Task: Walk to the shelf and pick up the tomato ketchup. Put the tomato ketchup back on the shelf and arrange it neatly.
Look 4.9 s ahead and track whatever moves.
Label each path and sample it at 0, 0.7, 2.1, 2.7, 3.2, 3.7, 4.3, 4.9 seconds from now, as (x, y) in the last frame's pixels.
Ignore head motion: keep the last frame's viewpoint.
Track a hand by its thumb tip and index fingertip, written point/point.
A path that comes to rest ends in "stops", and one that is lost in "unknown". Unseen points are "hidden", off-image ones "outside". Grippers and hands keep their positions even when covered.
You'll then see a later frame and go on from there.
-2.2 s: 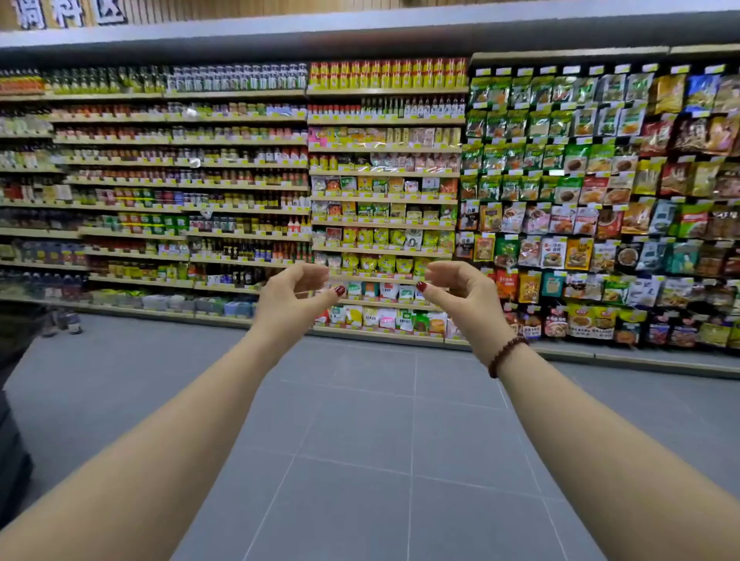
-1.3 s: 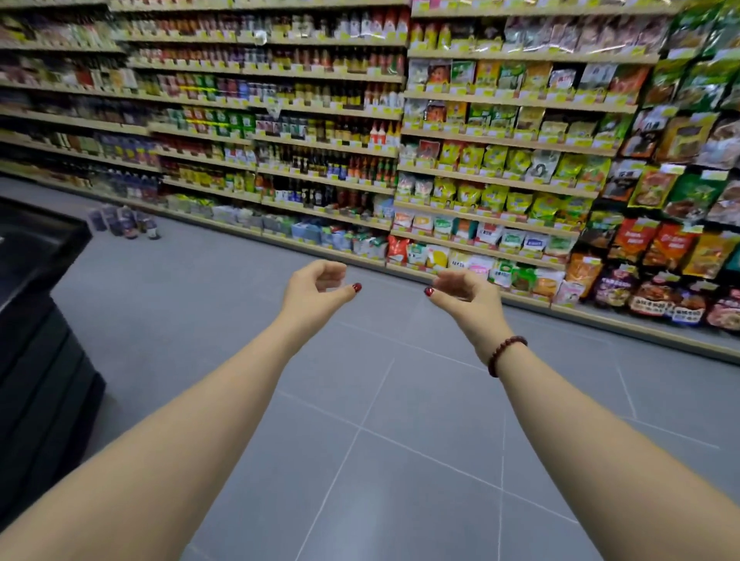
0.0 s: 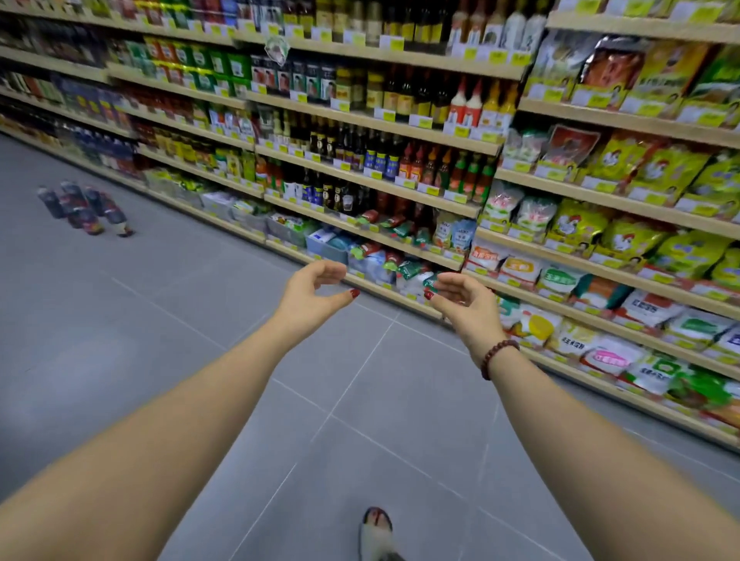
red ketchup pouch with light green top: (368, 217) (368, 217) (368, 217) (363, 219) (361, 213) (367, 206) (370, 202) (376, 204)
left hand: (357, 291)/(348, 271) (363, 177)/(361, 170) (351, 198)/(354, 196) (353, 220)/(356, 217) (355, 221)/(354, 219) (356, 221)/(354, 219) (372, 213)/(366, 199) (374, 220)/(372, 209)
right hand: (426, 297)/(435, 278) (400, 181)/(405, 173) (367, 205)/(370, 201) (366, 229)/(363, 218) (365, 217)/(361, 210) (369, 196)/(369, 195) (367, 216)/(371, 210) (366, 222)/(367, 220)

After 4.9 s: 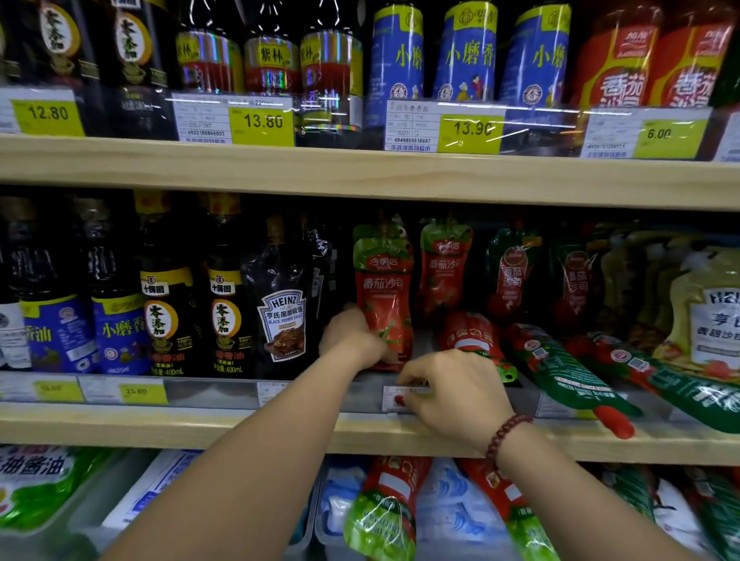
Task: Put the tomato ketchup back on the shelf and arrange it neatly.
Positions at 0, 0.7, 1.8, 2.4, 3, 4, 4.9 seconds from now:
red ketchup pouch with light green top: (474, 341) (474, 341) (474, 341) (470, 352) (473, 320) (456, 300) (459, 290)
left hand: (399, 358)/(365, 321) (398, 338)/(363, 304) (389, 335)/(362, 313) (425, 370)/(412, 395) (460, 369)/(433, 315) (456, 327)/(443, 294) (465, 328)/(460, 252)
right hand: (397, 386)/(391, 373) (398, 387)/(393, 374) (400, 388)/(395, 376) (480, 390)/(461, 366) (483, 248)/(471, 242) (447, 400)/(455, 398) (447, 396)/(449, 391)

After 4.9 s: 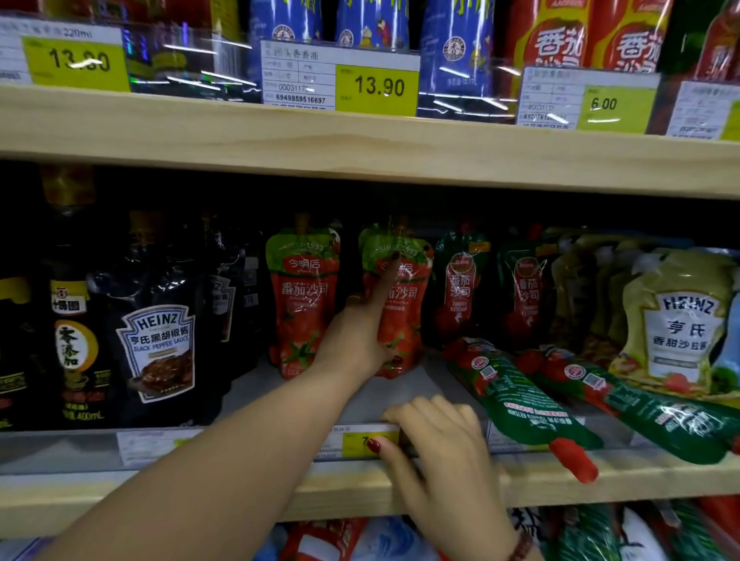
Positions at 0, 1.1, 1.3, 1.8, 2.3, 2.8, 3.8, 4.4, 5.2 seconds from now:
dark green ketchup pouch with red cap: (515, 399) (514, 404) (509, 392) (519, 374) (501, 327) (482, 320) (483, 309) (482, 304) (488, 301)
dark green ketchup pouch with red cap: (642, 407) (642, 407) (642, 407) (642, 407) (642, 407) (642, 407) (642, 407) (642, 407) (611, 394)
left hand: (407, 345)/(394, 256) (408, 425)/(392, 433) (412, 427)/(395, 429) (410, 430)/(400, 424) (484, 360)/(454, 298) (484, 344)/(462, 293) (488, 353)/(451, 275) (469, 347)/(489, 266) (526, 393)/(530, 400)
right hand: (376, 435)/(379, 428) (521, 481)/(501, 378) (529, 482)/(509, 404) (535, 374)/(528, 363) (503, 266)/(517, 251) (529, 278)/(552, 248) (489, 424)/(509, 423) (490, 424)/(511, 425) (595, 407)/(587, 382)

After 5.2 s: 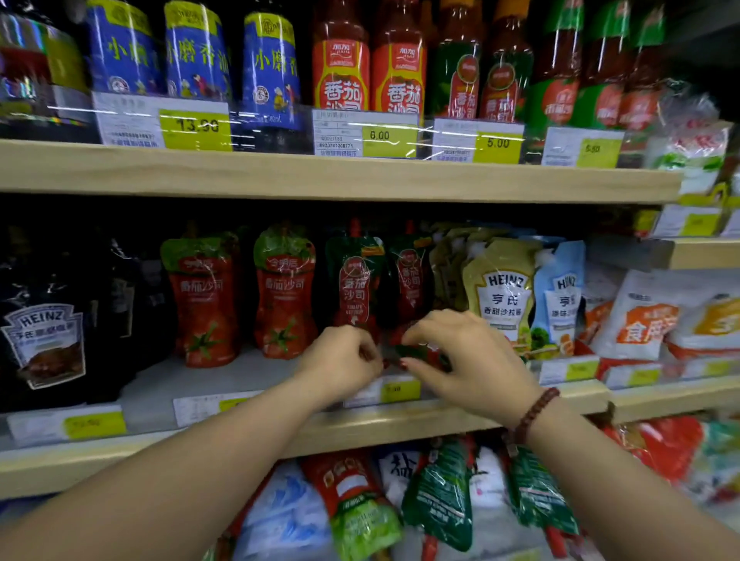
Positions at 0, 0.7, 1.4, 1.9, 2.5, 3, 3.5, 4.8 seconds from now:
dark green ketchup pouch with red cap: (422, 350) (450, 338) (432, 312) (433, 308) (424, 305) (421, 296) (423, 294) (395, 282)
left hand: (381, 359)/(381, 364) (402, 361)/(387, 378) (401, 366)/(390, 369) (442, 347)/(423, 303) (427, 353)/(429, 262) (423, 335)/(423, 257) (414, 325)/(428, 261) (416, 386)/(420, 365)
right hand: (401, 360)/(402, 342) (482, 338)/(465, 315) (435, 270)/(439, 261) (449, 275)/(465, 256) (429, 376)/(444, 372) (431, 374)/(444, 371) (431, 375)/(444, 373) (436, 381)/(446, 370)

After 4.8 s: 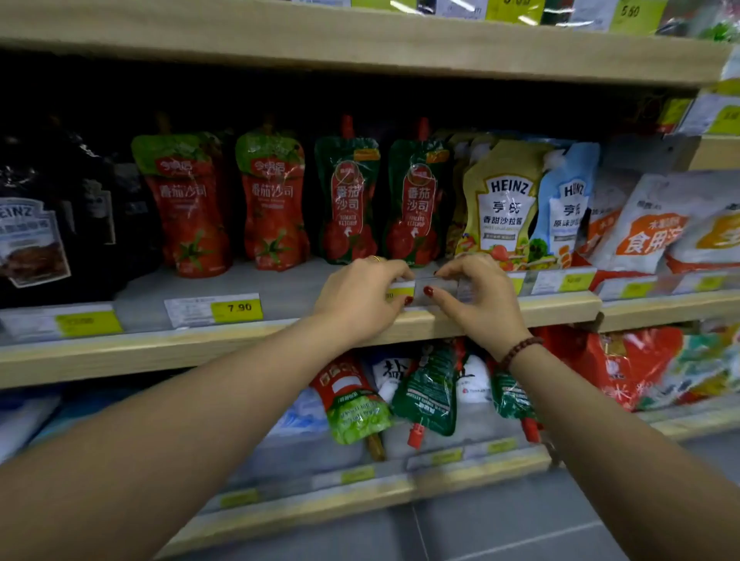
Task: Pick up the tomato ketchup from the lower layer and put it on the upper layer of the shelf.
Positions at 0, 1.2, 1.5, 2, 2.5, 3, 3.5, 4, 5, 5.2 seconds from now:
dark green ketchup pouch with red cap: (429, 387) (436, 355) (460, 356) (435, 246) (355, 216) (259, 203) (242, 206) (328, 212) (364, 218) (363, 217)
left hand: (408, 292)/(413, 273) (401, 309)/(411, 274) (405, 291)/(411, 274) (438, 272)/(436, 230) (356, 228)/(353, 207) (250, 216)/(229, 173) (229, 228)/(188, 172) (327, 237)/(291, 174) (354, 272)/(349, 218) (354, 274)/(348, 217)
right hand: (429, 288)/(439, 277) (458, 356)/(451, 343) (484, 289)/(476, 285) (464, 141)/(453, 155) (366, 247)/(375, 223) (247, 254)/(257, 222) (247, 289)/(273, 260) (289, 296)/(322, 303) stops

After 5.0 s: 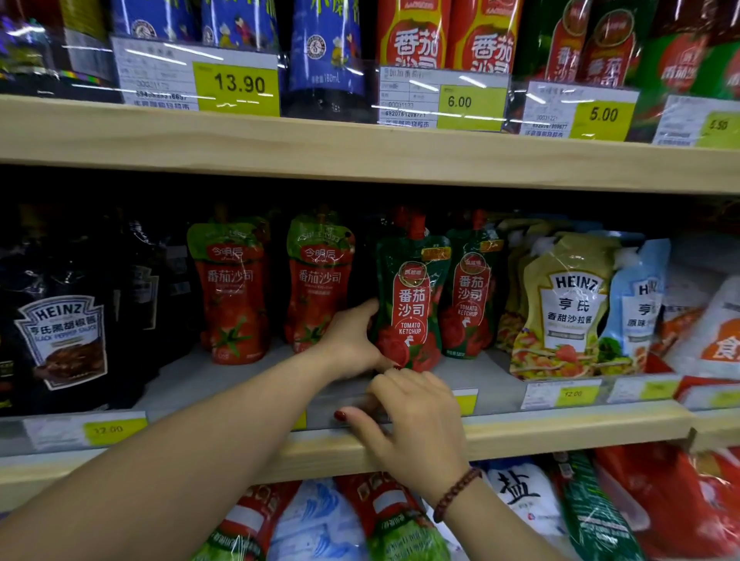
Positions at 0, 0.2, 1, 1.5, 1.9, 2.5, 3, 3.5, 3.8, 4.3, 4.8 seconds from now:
dark green ketchup pouch with red cap: (595, 509) (595, 509) (595, 509) (595, 509) (594, 514) (605, 485) (653, 465) (599, 385) (563, 331) (540, 299) (507, 301)
left hand: (403, 366)/(396, 305) (403, 369)/(395, 303) (382, 356)/(365, 329) (507, 391)/(499, 375) (516, 395)/(517, 384) (508, 392)/(513, 380) (633, 444)/(608, 373) (607, 415)/(606, 369) (570, 360)/(569, 315) (550, 331)/(534, 284) (512, 342)/(497, 294)
right hand: (342, 400)/(377, 410) (344, 399)/(378, 409) (358, 404)/(378, 391) (587, 468)/(588, 446) outside/(598, 517) (641, 532)/(631, 521) (702, 389)/(689, 379) (640, 293)/(642, 293) (616, 278)/(632, 214) (534, 383)/(535, 336) (494, 393)/(509, 344)

